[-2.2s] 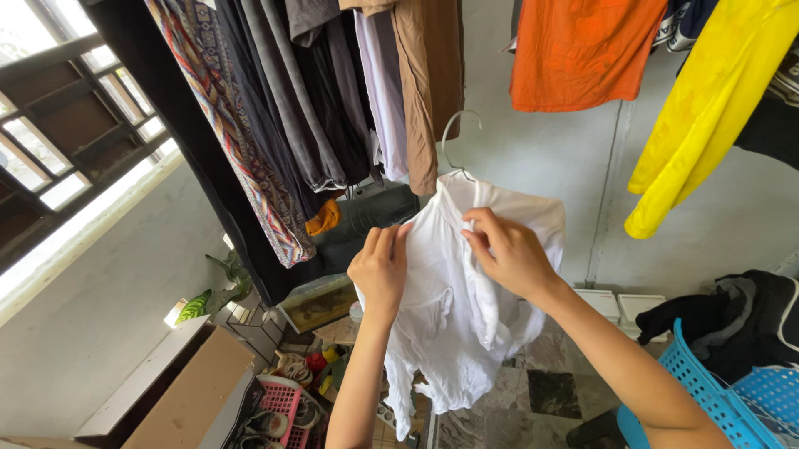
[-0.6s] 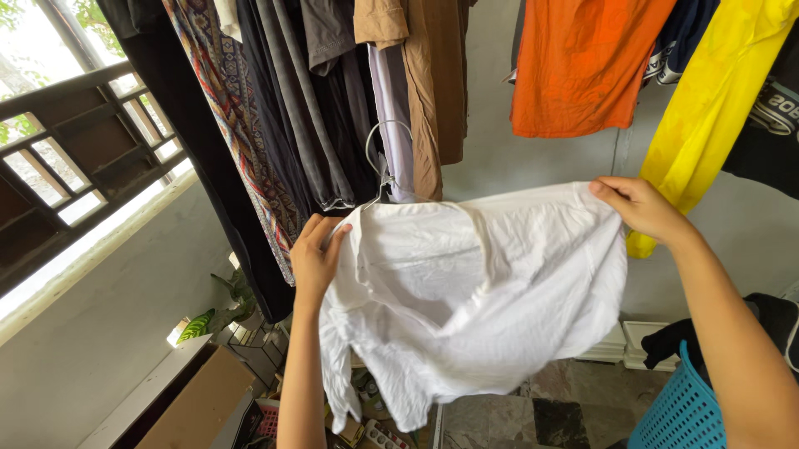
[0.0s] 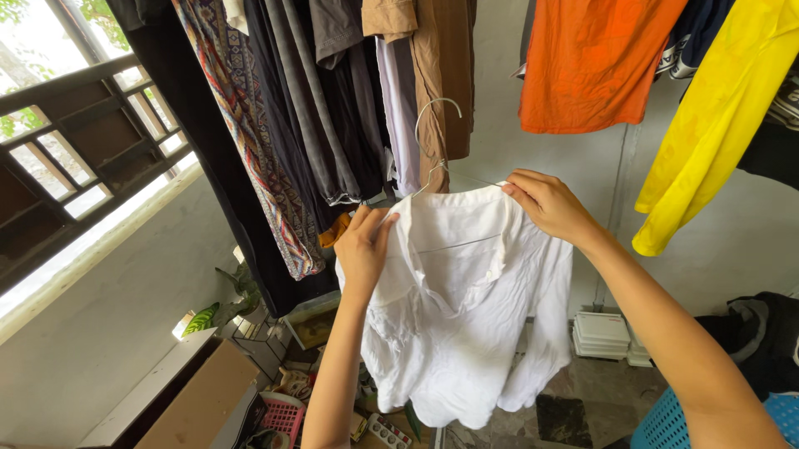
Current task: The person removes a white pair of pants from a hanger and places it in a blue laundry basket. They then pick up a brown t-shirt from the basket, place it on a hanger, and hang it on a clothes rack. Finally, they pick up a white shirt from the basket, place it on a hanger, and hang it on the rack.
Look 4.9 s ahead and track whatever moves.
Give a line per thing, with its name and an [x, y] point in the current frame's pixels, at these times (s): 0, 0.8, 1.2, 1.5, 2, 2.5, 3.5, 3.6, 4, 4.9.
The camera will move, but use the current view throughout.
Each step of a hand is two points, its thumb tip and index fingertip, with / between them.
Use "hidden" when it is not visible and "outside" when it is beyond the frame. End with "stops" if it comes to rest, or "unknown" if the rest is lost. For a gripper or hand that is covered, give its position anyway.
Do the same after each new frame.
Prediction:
white long-sleeved shirt: [459, 306] [502, 310] [513, 317] [508, 316] [492, 305] [488, 302] [550, 154] [546, 128] [509, 43] outside
thin wire hanger: [441, 168] [503, 161] [522, 176] [521, 176] [476, 158] [475, 98] outside outside outside outside
left hand: [395, 214]/[388, 212] [398, 244]/[413, 254] [404, 251]/[396, 246] [410, 233]/[399, 214] [455, 210]/[455, 211] [482, 136]/[482, 139] [446, 63]/[444, 25] [439, 64]/[433, 21] [424, 56]/outside [433, 73]/[439, 17]
right hand: [503, 187]/[516, 190] [545, 176]/[553, 179] [562, 190]/[571, 194] [556, 189]/[562, 195] [516, 164]/[514, 157] [485, 212]/[501, 203] outside outside outside outside

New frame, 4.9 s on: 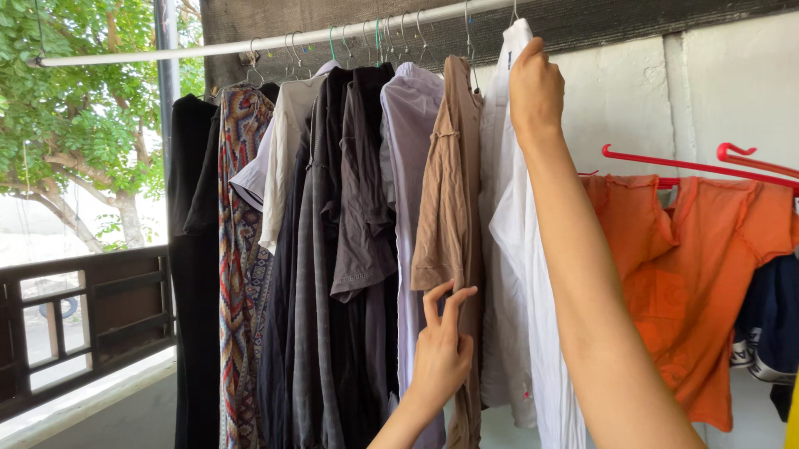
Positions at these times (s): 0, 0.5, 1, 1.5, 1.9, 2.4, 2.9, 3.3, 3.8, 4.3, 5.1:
white long-sleeved shirt: [524, 249] [508, 263] [518, 302] [510, 345] [518, 406] outside outside outside outside hidden hidden
thin wire hanger: [514, 15] [502, 54] hidden hidden hidden hidden hidden hidden hidden hidden hidden
left hand: [457, 338]/[468, 291] [458, 348]/[470, 310] [454, 427]/[468, 396] outside outside outside outside outside outside outside unknown
right hand: [531, 65]/[539, 50] [521, 107]/[530, 87] [510, 197]/[538, 133] [502, 423]/[527, 436] outside outside unknown

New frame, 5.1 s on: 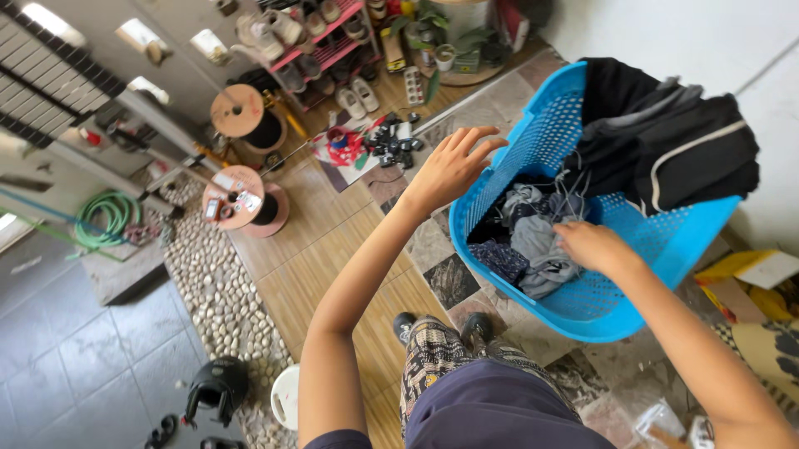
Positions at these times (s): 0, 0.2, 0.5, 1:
left hand: [490, 167]/[504, 141] [455, 172]/[470, 147] [434, 176]/[449, 153] [439, 154]/[456, 133]
right hand: [559, 246]/[555, 231] [546, 236]/[544, 221] [529, 226]/[524, 217] [528, 210]/[526, 203]

